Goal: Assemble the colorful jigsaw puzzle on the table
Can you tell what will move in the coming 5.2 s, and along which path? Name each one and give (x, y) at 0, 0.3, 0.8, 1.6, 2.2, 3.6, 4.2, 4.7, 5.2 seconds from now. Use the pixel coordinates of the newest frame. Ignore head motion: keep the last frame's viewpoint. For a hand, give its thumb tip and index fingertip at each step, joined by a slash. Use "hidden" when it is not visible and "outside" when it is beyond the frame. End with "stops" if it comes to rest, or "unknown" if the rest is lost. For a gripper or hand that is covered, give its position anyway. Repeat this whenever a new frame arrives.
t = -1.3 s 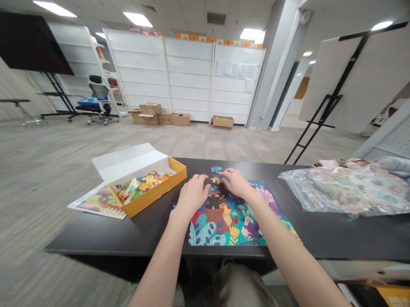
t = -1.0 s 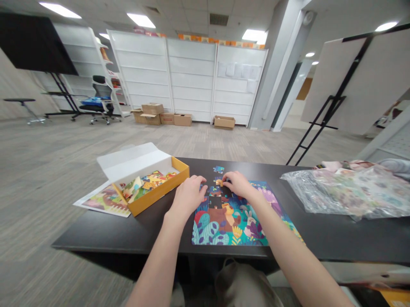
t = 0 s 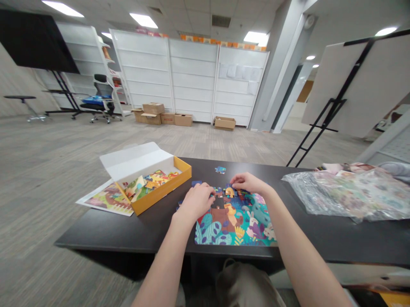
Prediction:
blue puzzle piece with orange lion face: (230, 191) (228, 191) (237, 178) (231, 182) (239, 177) (226, 180) (224, 180) (227, 182) (217, 187)
blue puzzle piece with orange patch: (180, 205) (180, 205) (180, 205) (180, 205) (180, 205) (185, 205) (184, 205) (185, 199) (202, 187)
left hand: (212, 197)/(215, 196) (213, 196)/(214, 194) (213, 197)/(213, 194) (213, 198)/(213, 194) (193, 188)/(194, 185) (179, 215)/(181, 200) (180, 214)/(179, 202) (180, 205)/(182, 197) (202, 189)/(201, 186)
right hand: (232, 188)/(231, 185) (231, 189)/(230, 185) (240, 175)/(238, 173) (236, 177)/(232, 176) (244, 172)/(240, 170) (231, 178)/(226, 176) (230, 177)/(226, 176) (228, 176)/(227, 173) (220, 180)/(219, 177)

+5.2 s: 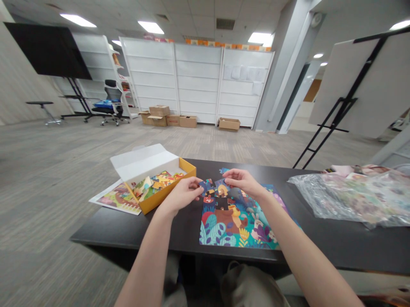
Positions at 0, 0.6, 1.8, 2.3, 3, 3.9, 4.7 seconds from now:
blue puzzle piece with orange lion face: (222, 188) (225, 183) (233, 184) (231, 185) hidden (230, 185) (231, 181)
blue puzzle piece with orange patch: (208, 188) (211, 187) (221, 198) (210, 186) (221, 187) (222, 192) (222, 192)
left hand: (207, 190)/(206, 187) (209, 190)/(210, 183) (219, 201)/(227, 194) (206, 187)/(212, 180) (219, 193)/(222, 184) (219, 195)/(222, 193) (209, 189)/(216, 189)
right hand: (224, 181)/(223, 178) (229, 176)/(229, 174) (235, 178)/(233, 175) (225, 186)/(225, 182) (228, 186)/(225, 181) (234, 193)/(231, 191) (231, 194)/(227, 189)

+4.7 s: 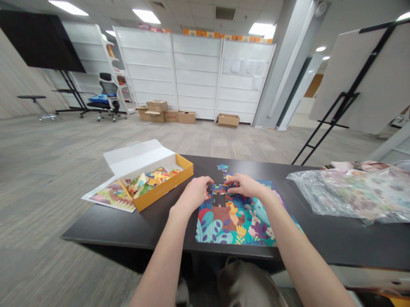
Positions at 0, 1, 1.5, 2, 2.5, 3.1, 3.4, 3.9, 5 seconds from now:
left hand: (206, 186)/(214, 186) (215, 192)/(215, 190) (231, 198)/(235, 195) (231, 200)/(234, 196) (232, 202)/(234, 198) (233, 203)/(233, 199) (233, 202)/(232, 201) (211, 185)/(214, 183) (195, 193)/(196, 190)
right hand: (228, 191)/(224, 186) (230, 192)/(226, 186) (273, 161)/(269, 158) (325, 186)/(319, 186) (286, 195)/(283, 196) (285, 196)/(283, 198) (288, 192)/(285, 193) (261, 168)/(258, 167) (230, 179)/(229, 178)

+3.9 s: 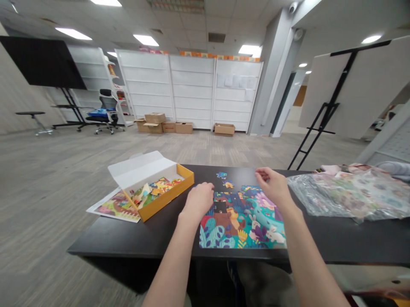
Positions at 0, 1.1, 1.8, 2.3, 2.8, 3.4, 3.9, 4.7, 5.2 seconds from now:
teal and blue puzzle piece: (222, 175) (222, 175) (222, 175) (222, 175) (222, 175) (222, 175) (220, 174) (231, 172) (247, 175)
left hand: (212, 192)/(214, 190) (196, 200)/(197, 198) (196, 200)/(198, 196) (196, 201)/(198, 196) (196, 200)/(198, 193) (194, 199)/(197, 193) (193, 200)/(196, 195) (155, 184)/(158, 182) (161, 184)/(165, 182)
right hand: (256, 174)/(254, 173) (229, 186)/(228, 185) (228, 186)/(228, 178) (229, 185)/(229, 180) (229, 187)/(226, 184) (227, 189)/(225, 188) (223, 176)/(223, 175) (232, 172)/(231, 169) (247, 174)/(248, 171)

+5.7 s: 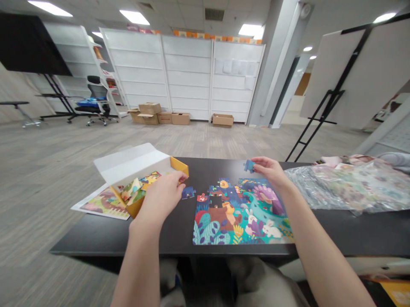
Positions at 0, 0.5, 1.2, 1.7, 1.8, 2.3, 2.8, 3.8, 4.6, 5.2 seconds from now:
teal and blue puzzle piece: (250, 165) (242, 173) (235, 178) stops
dark blue corner puzzle piece: (188, 193) (188, 193) (188, 193) (188, 193) (188, 193) (190, 191) (190, 192) (204, 180) stops
left hand: (181, 184)/(186, 180) (197, 206)/(193, 208) (193, 211)/(191, 211) (198, 210)/(192, 210) (198, 210)/(192, 210) (184, 197)/(185, 197) (185, 196)/(187, 190) (199, 182)/(203, 181) (197, 181)/(199, 178) (178, 191)/(182, 186)
right hand: (252, 167)/(251, 162) (246, 172)/(246, 167) (238, 178)/(236, 175) (238, 179)/(236, 178) (239, 179)/(236, 179) (236, 183)/(235, 184) (237, 181)/(236, 183) (236, 182)/(235, 183) outside/(407, 243) (335, 233)/(331, 232)

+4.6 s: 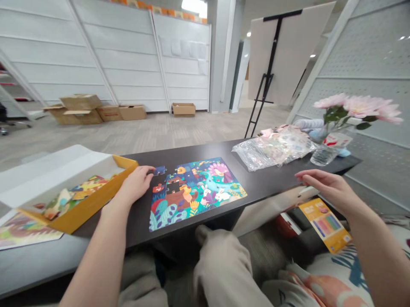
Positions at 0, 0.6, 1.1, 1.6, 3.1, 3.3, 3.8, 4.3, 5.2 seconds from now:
navy patterned puzzle piece: hidden hidden hidden hidden (253, 161) (253, 163) (251, 166) (237, 169) hidden
left hand: (151, 174)/(155, 171) (123, 188)/(128, 183) (82, 190)/(84, 181) (99, 197)/(97, 191) (104, 195)/(99, 193) (104, 195)/(100, 194) (102, 197)/(99, 194) (100, 198)/(97, 194) (166, 179)/(168, 175)
right hand: (302, 176)/(297, 176) (265, 183)/(264, 184) (260, 179)/(262, 180) (260, 178)/(262, 180) (253, 164)/(256, 162) (253, 166)/(257, 167) (251, 169)/(251, 165) (236, 172)/(235, 169) (194, 177)/(189, 162)

